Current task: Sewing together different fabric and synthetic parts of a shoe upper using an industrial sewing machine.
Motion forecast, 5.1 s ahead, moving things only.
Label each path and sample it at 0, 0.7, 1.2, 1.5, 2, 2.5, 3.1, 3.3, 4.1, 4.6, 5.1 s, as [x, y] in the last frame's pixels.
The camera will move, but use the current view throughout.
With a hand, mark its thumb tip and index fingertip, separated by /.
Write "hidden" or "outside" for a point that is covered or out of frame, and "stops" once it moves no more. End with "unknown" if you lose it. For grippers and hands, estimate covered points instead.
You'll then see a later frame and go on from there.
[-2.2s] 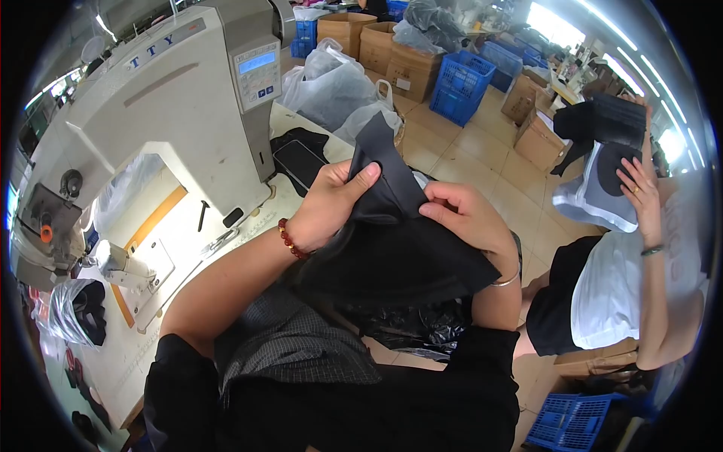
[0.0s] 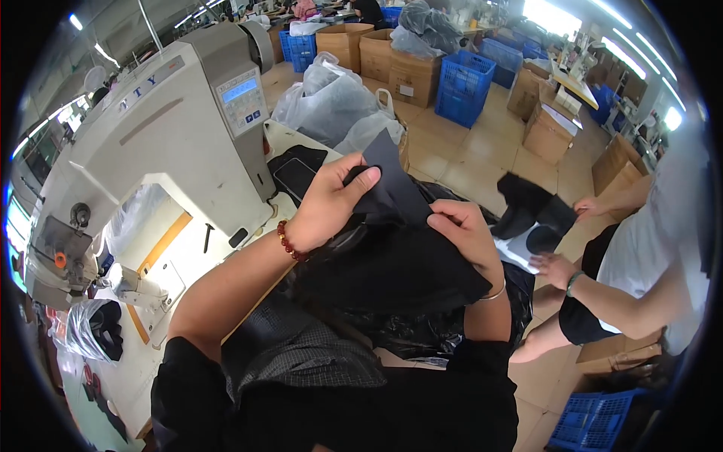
black and grey fabric shoe upper: [390, 243] [405, 238] [382, 249] [437, 236] [521, 172] [548, 153] [580, 128] stops
left hand: [380, 173]/[379, 179] [383, 169]/[389, 175] [335, 195]/[334, 182] [142, 220]/[128, 215] [79, 263]/[67, 266] [87, 248]/[67, 254] [82, 250]/[66, 252] [83, 246]/[66, 253] [74, 248]/[63, 262] [72, 246]/[63, 257] [111, 282]/[96, 280]
right hand: [427, 220]/[426, 223] [432, 225]/[428, 224] [497, 233]/[472, 237] [503, 264]/[484, 257] [574, 214]/[560, 194] [466, 224]/[460, 215] [375, 229]/[365, 230] [367, 230]/[359, 231] [325, 251]/[318, 252] [316, 259]/[309, 259] [400, 288]/[397, 284]

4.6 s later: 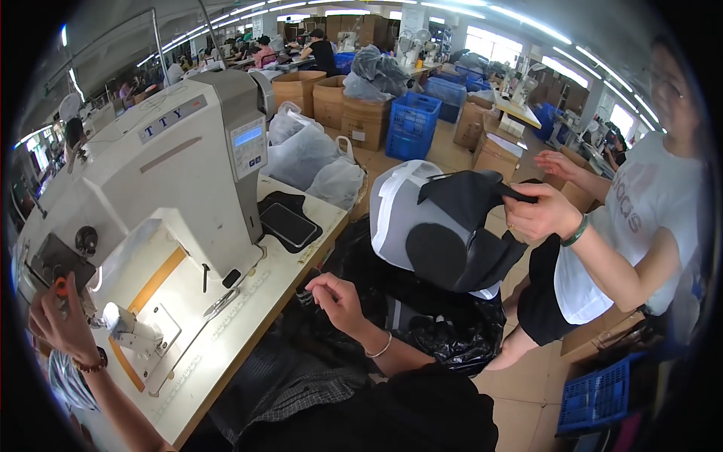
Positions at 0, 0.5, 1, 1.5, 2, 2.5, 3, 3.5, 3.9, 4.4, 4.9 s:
black and grey fabric shoe upper: [446, 226] [446, 226] [386, 297] [147, 422] [123, 385] [136, 397] stops
orange tension knob: [61, 287] [81, 271] stops
metal thread snips: [221, 303] [221, 303] [221, 303] [221, 303] [208, 307] [203, 317] [176, 333] stops
sewing machine handwheel: [262, 94] hidden hidden hidden hidden hidden [307, 56] [307, 59] [308, 65] [318, 88] [307, 69]
left hand: [65, 277]/[54, 287] [113, 319]/[99, 315] [286, 379]/[279, 357] [212, 441]/outside [160, 421]/[136, 405] [271, 289]/[243, 272] [272, 275]/[246, 267] [275, 276]/[252, 264] stops
right hand: [318, 288]/[311, 289] [389, 308]/[384, 306] [382, 319]/[385, 304] [224, 443]/[200, 432] [231, 309]/[221, 302] [307, 114]/[309, 105] [277, 50]/[280, 64] [304, 51]/[299, 60] [308, 62]/[302, 69] [312, 98]/[310, 94] [311, 59]/[293, 58]

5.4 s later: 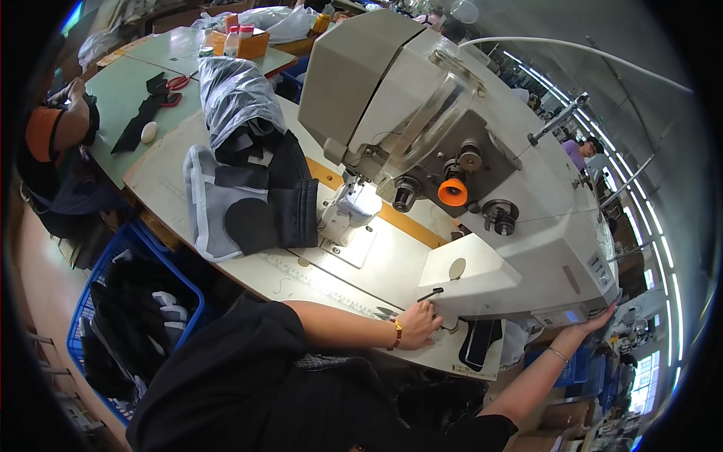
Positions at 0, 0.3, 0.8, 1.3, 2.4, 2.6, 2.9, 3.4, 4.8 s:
black and grey fabric shoe upper: [252, 201] [252, 201] [252, 201] [252, 201] [252, 201] [252, 201] [252, 201] [257, 205] [254, 233]
sewing machine handwheel: [612, 301] [614, 300] [614, 300] [615, 300] [610, 308] [614, 300] [619, 286] [613, 306] hidden
left hand: [433, 341]/[435, 319] [434, 341]/[435, 319] [434, 341]/[435, 319] [434, 341]/[437, 320] [256, 325]/[260, 312] [252, 314]/[252, 310] [274, 285]/[277, 281] [284, 206]/[289, 184] [292, 225]/[291, 210]
right hand: [616, 302]/[611, 282] [617, 303]/[614, 283] [618, 300]/[615, 283] [620, 296]/[612, 281] [615, 310]/[609, 298] [621, 301]/[612, 293] [618, 267]/[605, 272] [619, 303]/[610, 294] [373, 217]/[377, 209]

